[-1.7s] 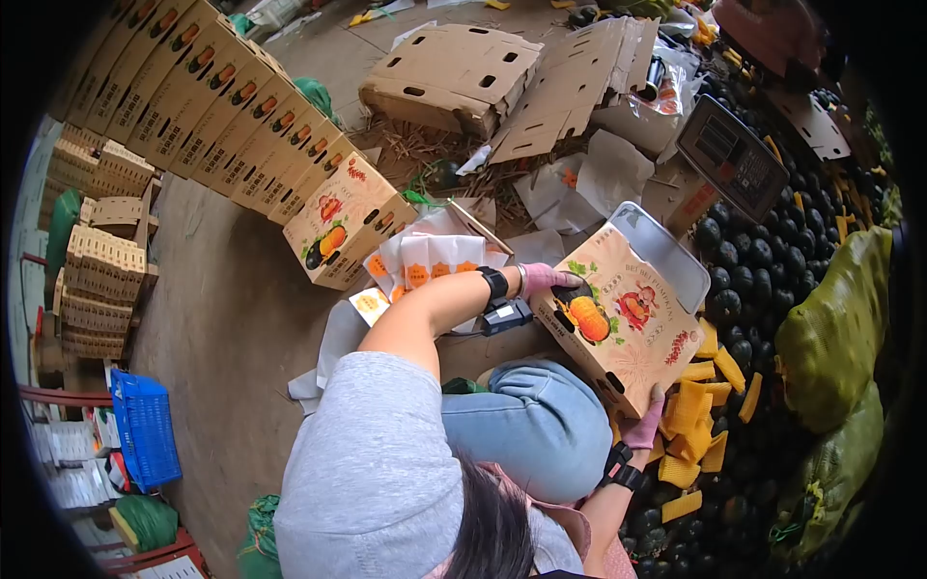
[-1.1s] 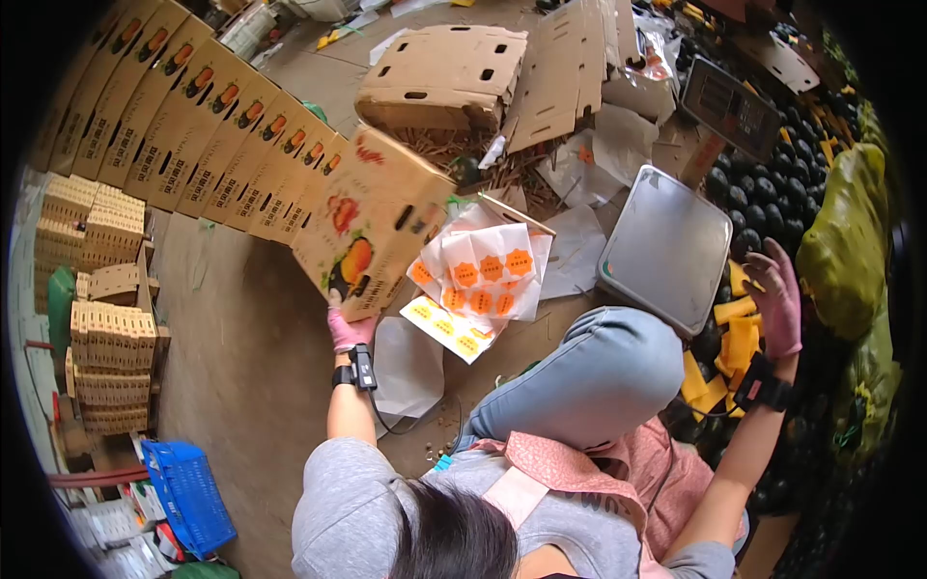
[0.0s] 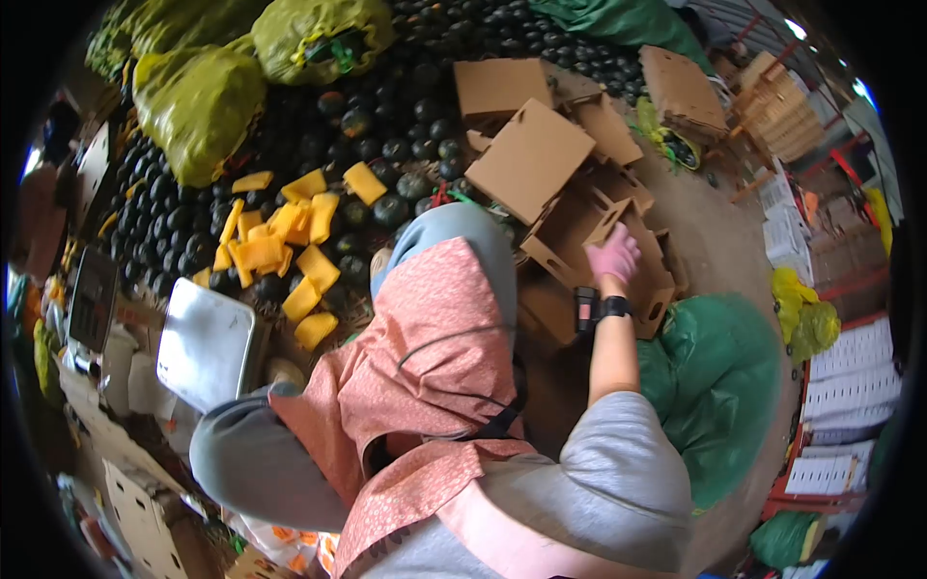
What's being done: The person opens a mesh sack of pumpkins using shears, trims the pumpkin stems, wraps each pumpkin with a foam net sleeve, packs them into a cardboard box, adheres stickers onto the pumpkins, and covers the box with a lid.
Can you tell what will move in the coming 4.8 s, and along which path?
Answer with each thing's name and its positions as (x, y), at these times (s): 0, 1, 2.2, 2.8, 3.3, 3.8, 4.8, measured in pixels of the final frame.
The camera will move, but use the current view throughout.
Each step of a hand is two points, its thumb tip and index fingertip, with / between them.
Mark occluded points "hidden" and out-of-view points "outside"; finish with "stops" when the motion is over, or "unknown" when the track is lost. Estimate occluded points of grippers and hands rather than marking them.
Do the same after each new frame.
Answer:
open brown cardboard box: (587, 246) (292, 160) outside (184, 350) (186, 315) stops
pink-handled shears: hidden hidden hidden hidden (356, 182) (358, 193) (378, 106)
left hand: (221, 549)/(217, 553) (215, 269)/(199, 210) (125, 76)/(123, 71) (212, 387)/(205, 392) (224, 109)/(221, 113) (323, 198)/(314, 179) (329, 136)/(329, 124)
right hand: (588, 247)/(620, 225) (293, 187)/(291, 174) outside (415, 139)/(409, 136) (371, 184)/(372, 176) (373, 200)/(367, 176) (369, 109)/(374, 117)

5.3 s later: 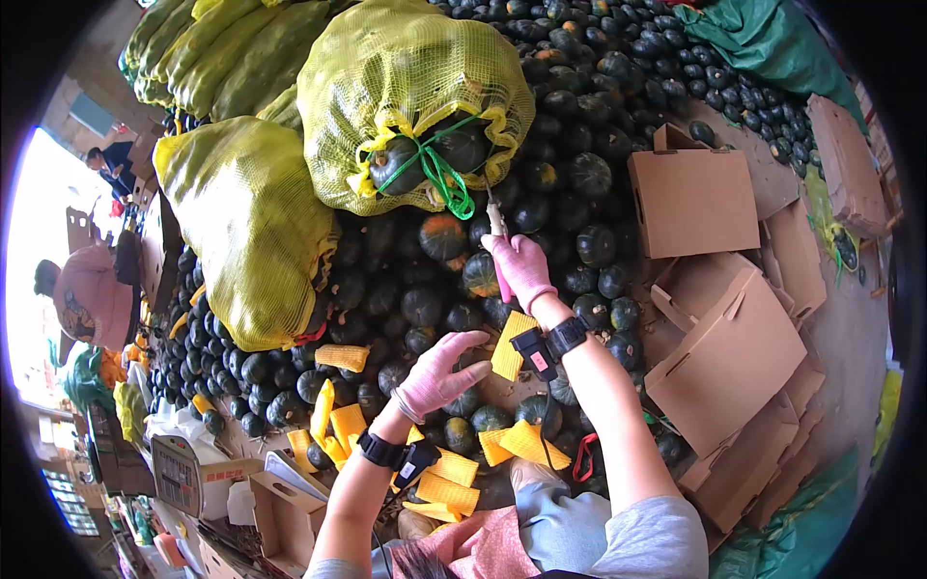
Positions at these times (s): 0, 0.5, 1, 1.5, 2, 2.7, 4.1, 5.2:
pink-handled shears: (497, 224) (512, 203) (547, 227) (500, 243) (475, 225) (464, 200) (421, 201) (409, 222)
green plastic string: (440, 174) (440, 174) (440, 166) (421, 180) (416, 187) (418, 189) (425, 196) (450, 215)
left hand: (486, 369)/(483, 335) (479, 378)/(475, 348) (450, 187)/(462, 190) (428, 212)/(438, 218) (430, 227)/(442, 233) (428, 226)/(437, 237) (428, 226)/(438, 235) (449, 253)/(457, 259)
right hand: (486, 237)/(501, 259) (501, 232)/(525, 235) (561, 247)/(530, 247) (494, 284)/(520, 252) (461, 259)/(487, 228) (462, 237)/(476, 210) (447, 229)/(444, 249) (432, 235)/(427, 241)

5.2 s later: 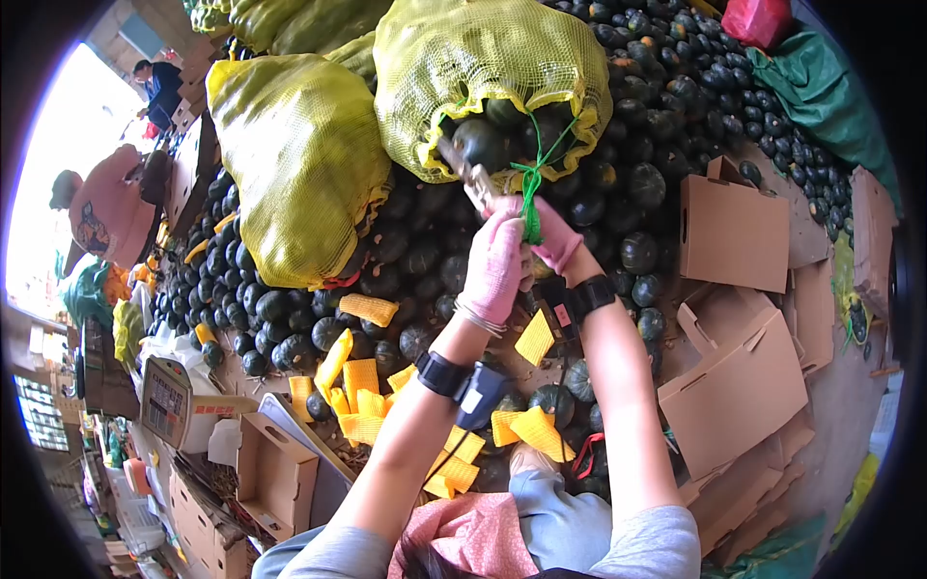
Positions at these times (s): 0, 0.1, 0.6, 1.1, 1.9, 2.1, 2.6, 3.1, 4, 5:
pink-handled shears: (478, 185) (480, 222) (625, 243) (590, 196) (666, 261) (694, 264) (679, 281) (685, 342) (755, 296) (570, 325)
yellow mesh sack with green drawstring: (491, 87) (491, 87) (491, 87) (491, 87) (497, 133) (477, 159) stops
green plastic string: (532, 185) (533, 190) (555, 200) (554, 197) (525, 343) (562, 369) (584, 419) (635, 453) (677, 443) (677, 443)
red plastic string: (340, 281) (340, 281) (340, 281) (340, 281) (340, 281) (340, 281) (340, 281) (340, 281) (340, 281) (318, 272)
left hand: (523, 220)/(530, 228) (522, 233)/(532, 241) (564, 257)/(555, 253) (564, 258)/(555, 253) (536, 393)/(525, 391) (567, 425)/(558, 420) (555, 486)/(538, 481) (571, 481)/(553, 478) (359, 308)/(356, 300) (294, 248)/(300, 248)
right hand: (498, 203)/(491, 208) (521, 253)/(518, 266) (613, 274)/(634, 250) (589, 214)/(601, 236) (667, 277)/(646, 273) (699, 282)/(668, 268) (670, 302)/(652, 288) (676, 388)/(654, 352) (730, 310)/(733, 303) (563, 360)/(569, 342)

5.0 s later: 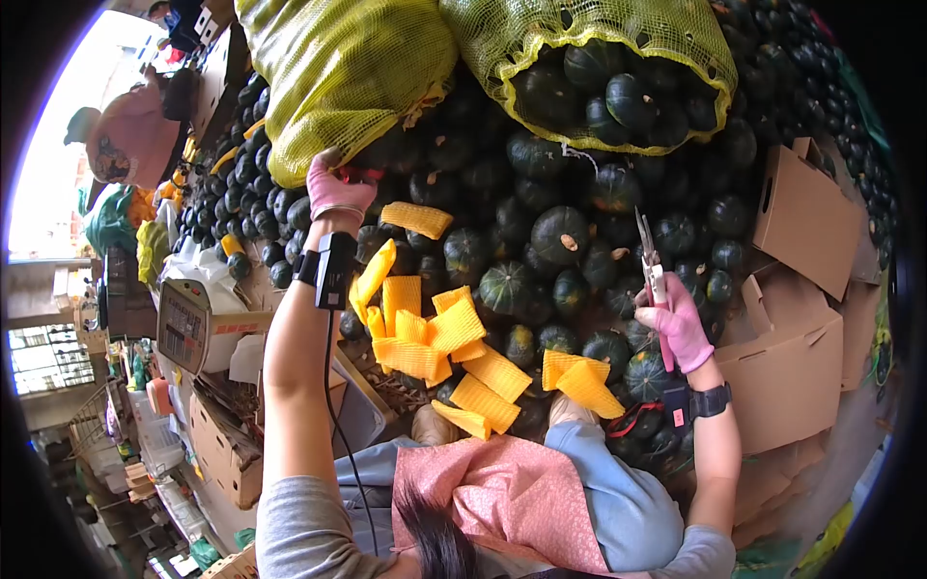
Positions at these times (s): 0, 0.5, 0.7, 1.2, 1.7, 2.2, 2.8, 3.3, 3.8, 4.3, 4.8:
pink-handled shears: (653, 275) (649, 312) (645, 299) (449, 176) (427, 176) (422, 178) (500, 161) (514, 160) (482, 172) (483, 170) (573, 204)
yellow mesh sack with red drawstring: (348, 75) (348, 80) (351, 90) (350, 86) (347, 96) (344, 91) (349, 91) (350, 87) (352, 91) (350, 88) (352, 104)
red plastic string: (362, 175) (387, 187) (392, 183) (395, 192) (392, 193) (387, 193) hidden hidden hidden hidden (456, 184)
left hand: (335, 148)/(342, 148) (394, 187)/(393, 181) (385, 183)/(381, 175) (362, 166)/(372, 183) (363, 177)/(378, 185) (349, 182)/(367, 191) (432, 174)/(410, 143) (435, 154)/(424, 152) (437, 178)/(432, 155) (437, 176)/(434, 154) (434, 243)/(431, 228)
right hand: (640, 314)/(647, 293) (641, 356)/(646, 322) (636, 337)/(641, 307) (456, 193)/(481, 196) (452, 168)/(450, 155) (455, 171)/(454, 167) (508, 190)/(539, 164) (519, 185)/(549, 165) (482, 197)/(508, 191) (488, 194)/(515, 188) (570, 238)/(595, 235)

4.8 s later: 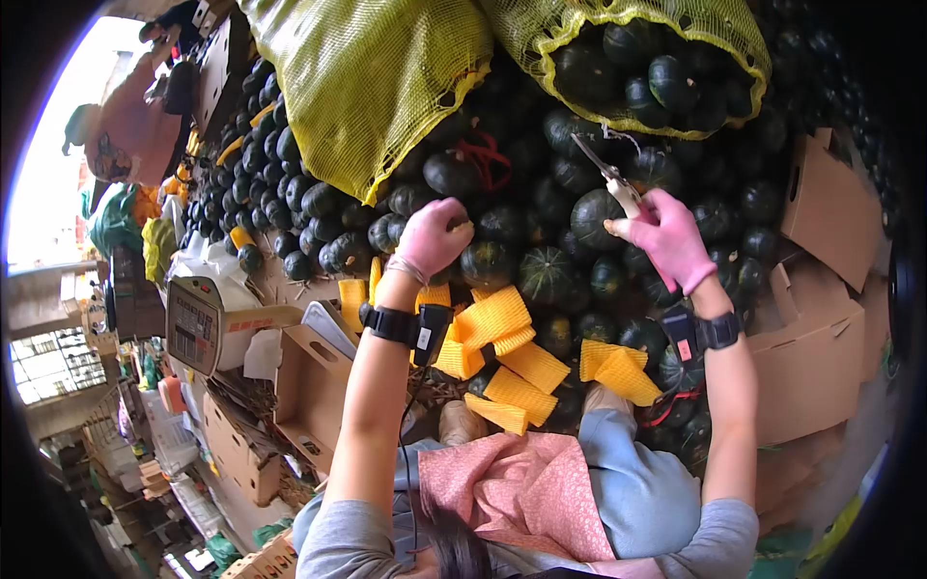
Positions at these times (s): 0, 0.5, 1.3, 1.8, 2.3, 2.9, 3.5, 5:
pink-handled shears: (620, 188) (672, 210) (692, 219) (710, 240) (722, 255) (710, 262) (732, 231) outside
yellow mesh sack with red drawstring: (374, 80) (370, 58) (375, 60) outside (387, 41) (375, 44) (373, 44) (341, 166)
left hand: (468, 228)/(464, 212) (446, 107)/(420, 101) (442, 101)/(464, 109) (386, 9)/(396, 10) (322, 50)/(329, 31) (375, 122)/(374, 105) (319, 67)/(320, 49) outside
right hand: (618, 224)/(640, 221) (665, 244)/(672, 231) (682, 250)/(683, 234) (699, 270)/(698, 255) (708, 284)/(709, 277) (699, 288)/(704, 274) (703, 243)/(721, 221) outside

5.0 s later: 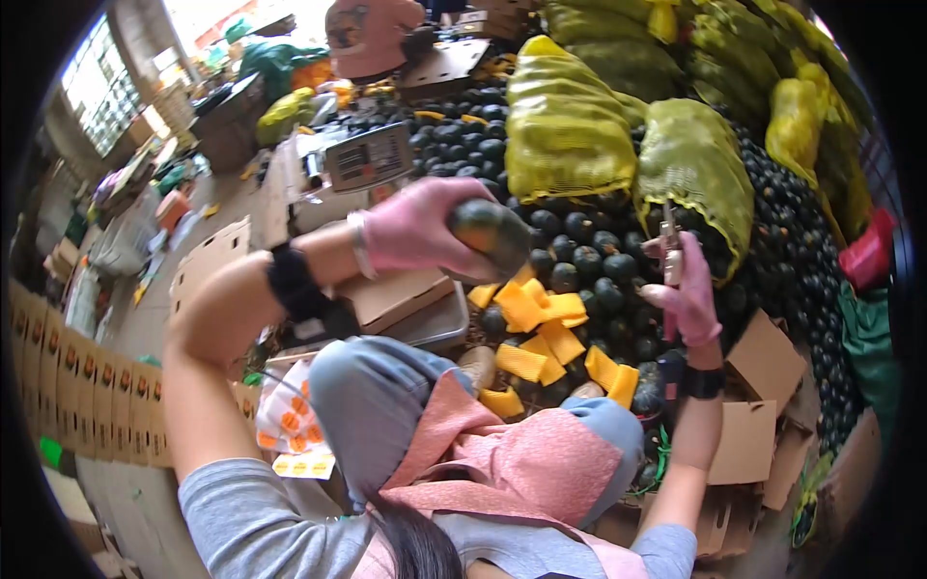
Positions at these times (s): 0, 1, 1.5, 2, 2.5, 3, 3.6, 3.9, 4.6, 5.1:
open brown cardboard box: (388, 297) (388, 297) (411, 291) stops
pink-handled shears: (672, 261) (624, 291) (639, 251) (611, 237) (553, 315) (559, 311) (554, 283) (572, 282) (578, 292) (611, 269)
small dark green pumpkin: (488, 240) (400, 263) (407, 274) stops
green pumpkin with yellowish patch: hidden (618, 264) (616, 265) (580, 256) (505, 304) (517, 303) (526, 299) (539, 298) (549, 306) (501, 270)
left hand: (484, 267)/(499, 214) (424, 274)/(413, 270) (451, 322)/(450, 311) (504, 252)/(526, 267) (492, 270)/(521, 276) (503, 271)/(525, 279) (509, 274)/(521, 283) (520, 285)/(518, 265) (525, 284)/(528, 267) (481, 242)/(510, 253)
right hand: (648, 282)/(659, 237) (609, 303)/(630, 297) (626, 250)/(625, 274) (596, 254)/(592, 254) (551, 334)/(568, 299) (559, 321)/(566, 298) (531, 297)/(546, 293) (553, 296)/(549, 294) (558, 303)/(555, 304) (585, 279)/(590, 286)

